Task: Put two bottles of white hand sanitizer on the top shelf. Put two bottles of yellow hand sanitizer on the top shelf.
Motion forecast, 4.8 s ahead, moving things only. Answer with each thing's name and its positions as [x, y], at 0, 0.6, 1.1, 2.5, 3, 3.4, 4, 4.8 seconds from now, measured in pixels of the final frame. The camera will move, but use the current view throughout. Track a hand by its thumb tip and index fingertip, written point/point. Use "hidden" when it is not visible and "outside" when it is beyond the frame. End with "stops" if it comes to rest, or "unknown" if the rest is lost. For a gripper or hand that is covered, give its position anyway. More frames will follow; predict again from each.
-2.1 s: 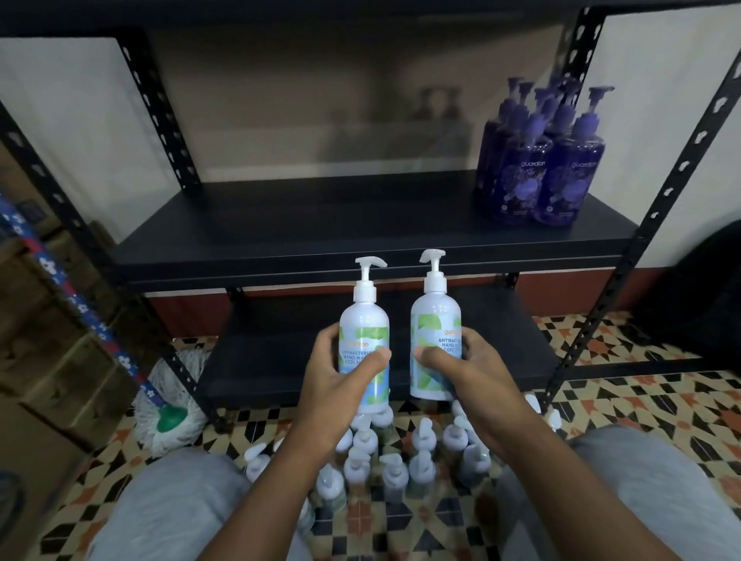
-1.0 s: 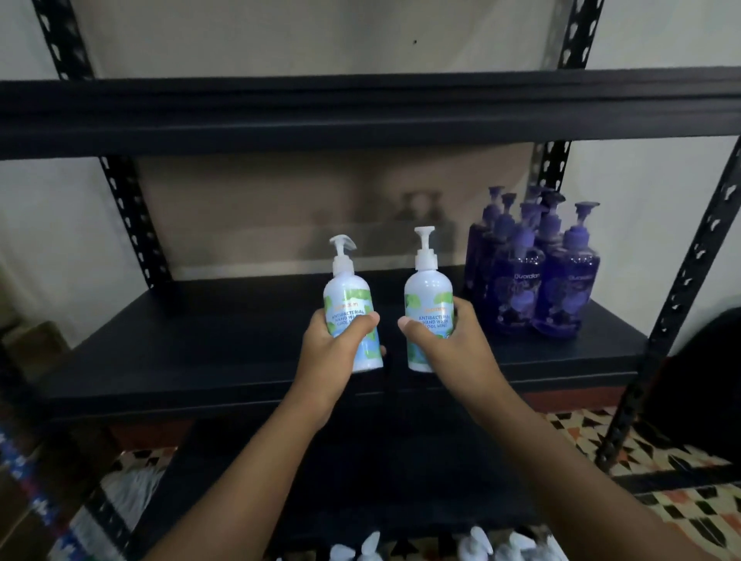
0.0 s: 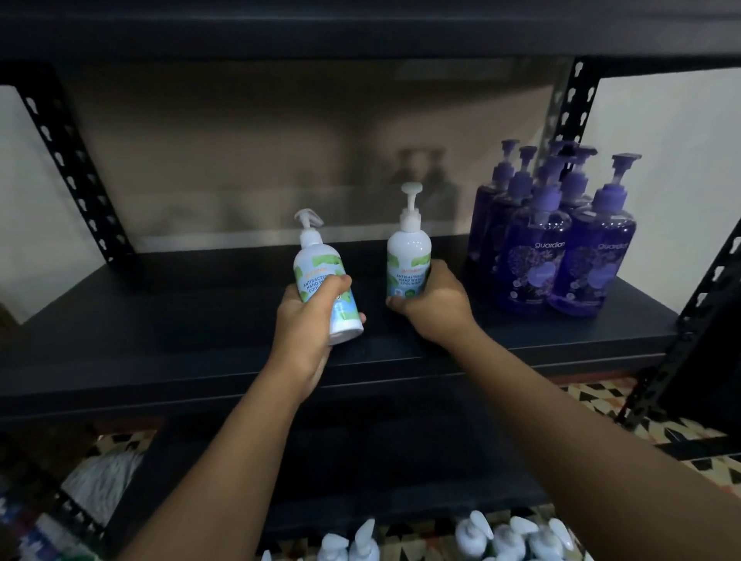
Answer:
white pump bottle with blue-green label: [325, 285] [328, 286] [328, 284] [359, 237] [360, 231] [361, 237] stops
white pump bottle with blue-green label: [409, 257] [399, 231] stops
left hand: [348, 278]/[337, 279] [347, 277]/[338, 275] [349, 277]/[338, 274] [373, 277]/[344, 259] [375, 270]/[345, 252] [378, 278]/[342, 253] [400, 435]/[373, 388] outside
right hand: [388, 300]/[416, 274] [381, 268]/[403, 249] [384, 281]/[414, 258] [410, 309]/[427, 294] [409, 308]/[427, 295] [410, 309]/[427, 296] [478, 430]/[477, 407] outside

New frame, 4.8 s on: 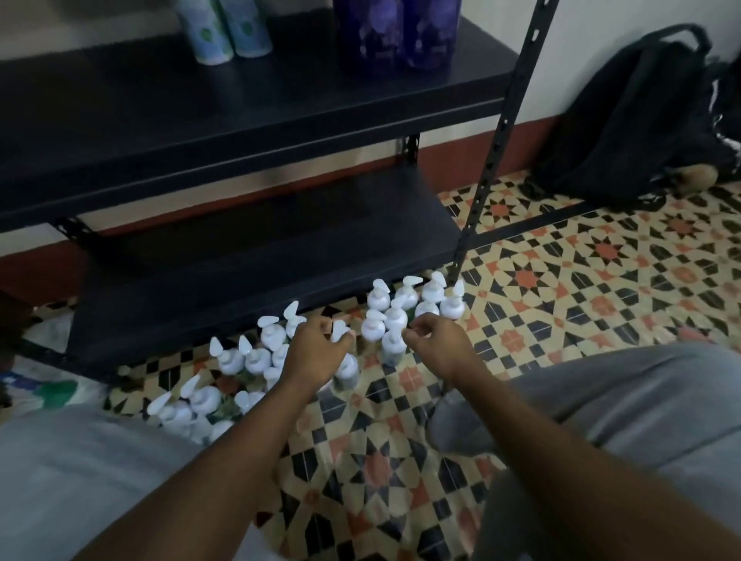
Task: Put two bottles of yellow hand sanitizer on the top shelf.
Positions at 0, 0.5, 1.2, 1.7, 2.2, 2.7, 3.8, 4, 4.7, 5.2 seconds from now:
white pump bottle with yellow label: [373, 327] [373, 327] [367, 315] [345, 270] [202, 231] [156, 292] [65, 208] [8, 118] outside outside
white pump bottle with yellow label: [396, 317] [396, 317] [395, 315] [397, 283] [333, 195] [260, 261] [171, 178] [76, 63] [80, 53] [98, 23]
left hand: [354, 331]/[336, 329] [372, 342]/[364, 317] [366, 327]/[365, 314] [350, 284]/[351, 252] [169, 206]/[182, 201] [86, 241]/[189, 258] [59, 195]/[91, 183] [4, 99]/[39, 103] outside/[29, 86] outside/[22, 78]
right hand: [405, 332]/[408, 332] [394, 318]/[406, 309] [382, 321]/[397, 319] [391, 277]/[408, 283] [322, 147]/[315, 169] [263, 179]/[239, 236] [154, 204]/[180, 169] [61, 94]/[91, 62] [79, 108]/[109, 51] [112, 84]/[142, 48]

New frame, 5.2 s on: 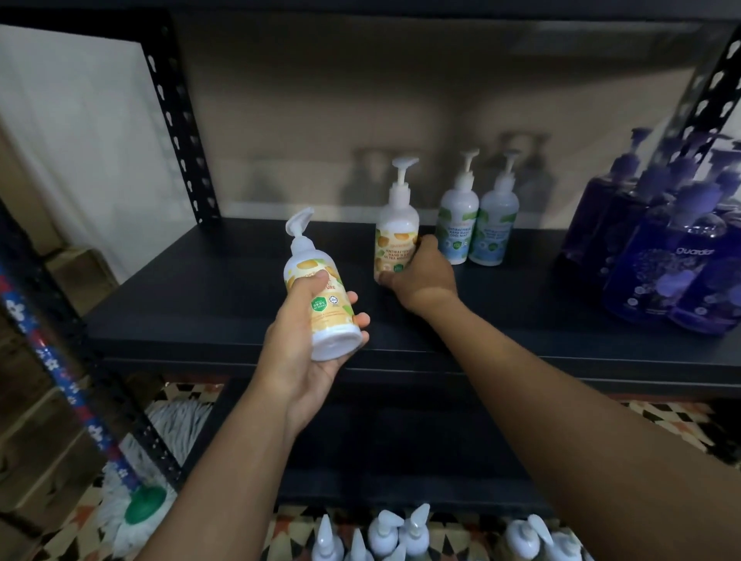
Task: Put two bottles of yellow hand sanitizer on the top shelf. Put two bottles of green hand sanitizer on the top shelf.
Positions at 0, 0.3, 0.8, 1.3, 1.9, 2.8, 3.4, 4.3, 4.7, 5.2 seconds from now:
white pump bottle with yellow label: [320, 296] [320, 296] [320, 295] [322, 291] [348, 267] [349, 220] [354, 216] stops
white pump bottle with yellow label: [396, 234] [394, 218] stops
left hand: [331, 275]/[345, 277] [331, 277]/[343, 277] [333, 277]/[344, 277] [337, 280]/[345, 277] [374, 292]/[344, 249] [356, 260]/[335, 243] [362, 249]/[337, 234] [372, 334]/[341, 311] [511, 543]/[483, 499] outside
right hand: [377, 273]/[410, 249] [378, 256]/[410, 234] [375, 254]/[410, 233] [385, 302]/[403, 282] [389, 301]/[408, 282] [389, 300]/[406, 281] [389, 301]/[406, 281] [442, 351]/[448, 333] [617, 556]/[602, 520] outside

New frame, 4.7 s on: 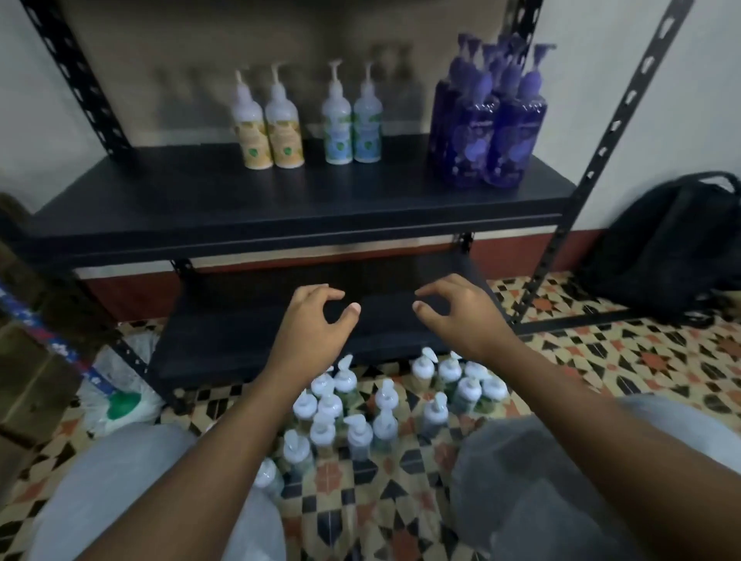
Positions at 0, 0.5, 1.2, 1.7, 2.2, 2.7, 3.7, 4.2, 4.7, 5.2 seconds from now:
white pump bottle with green label: [449, 372] [449, 372] [449, 372] [454, 371] [453, 373] [461, 350] [249, 321] [216, 342] [181, 271] [117, 190]
white pump bottle with green label: [493, 391] [493, 391] [493, 391] [496, 387] [495, 387] [521, 373] [330, 305] [303, 321] [271, 265] [186, 152]
left hand: [354, 306]/[346, 295] [445, 366]/[435, 362] [456, 379]/[443, 352] [458, 369]/[456, 351] [450, 374]/[457, 351] [457, 351]/[461, 332] [223, 293]/[251, 297] [200, 312]/[229, 310] [183, 257]/[189, 248] [100, 165]/[115, 167]
right hand: [415, 302]/[416, 294] [506, 356]/[504, 359] [486, 394]/[505, 386] [488, 400]/[499, 386] [484, 397]/[494, 387] [512, 382]/[519, 379] [325, 290]/[324, 298] [289, 310]/[293, 310] [255, 289]/[272, 252] [177, 172]/[192, 145]

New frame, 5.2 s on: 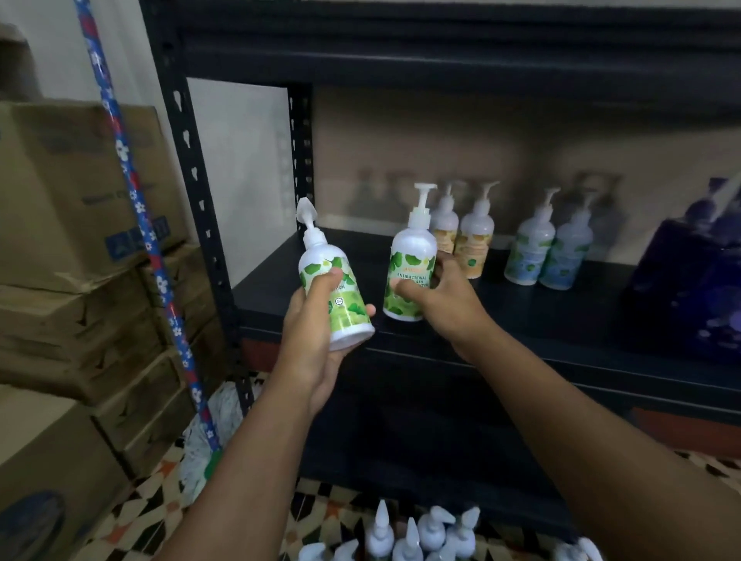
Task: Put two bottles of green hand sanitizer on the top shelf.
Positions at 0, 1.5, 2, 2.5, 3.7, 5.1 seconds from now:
white pump bottle with green label: [332, 287] [311, 283] [308, 281] [321, 260] [352, 226] [360, 227]
white pump bottle with green label: [411, 265] [385, 229] stops
left hand: [341, 270]/[343, 268] [317, 266]/[323, 269] [314, 264]/[320, 266] [338, 262]/[327, 248] [364, 256]/[339, 244] [431, 352]/[397, 328]
right hand: [394, 282]/[414, 257] [372, 259]/[401, 241] [364, 270]/[397, 249] [379, 290]/[396, 280] [380, 289]/[394, 285] [492, 389]/[499, 364]

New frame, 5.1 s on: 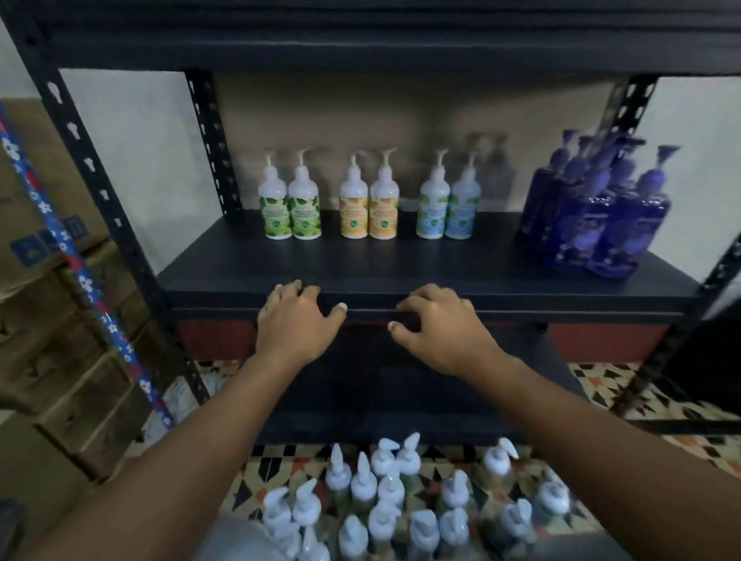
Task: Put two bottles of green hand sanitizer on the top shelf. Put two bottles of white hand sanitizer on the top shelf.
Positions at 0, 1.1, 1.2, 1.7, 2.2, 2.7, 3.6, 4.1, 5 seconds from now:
white pump bottle with blue-green label: [454, 530] [454, 530] [454, 530] [467, 534] [468, 423] [412, 369] [404, 371] [411, 368] [425, 250]
white pump bottle with blue-green label: [513, 523] [513, 523] [513, 523] [522, 521] [541, 415] [484, 370] [473, 365] [483, 366] [484, 240]
left hand: [342, 301]/[315, 287] [500, 556]/[448, 520] [498, 545]/[450, 522] [486, 540]/[458, 521] [481, 429]/[462, 412] [427, 346]/[421, 354] [428, 377]/[411, 361] [435, 385]/[413, 360] [438, 254]/[426, 248]
right hand: [389, 321]/[399, 303] [527, 530]/[542, 537] [518, 529]/[541, 520] [509, 533]/[523, 523] [534, 410]/[547, 405] [480, 345]/[464, 351] [465, 388]/[459, 360] [467, 387]/[467, 363] [469, 255]/[487, 229]

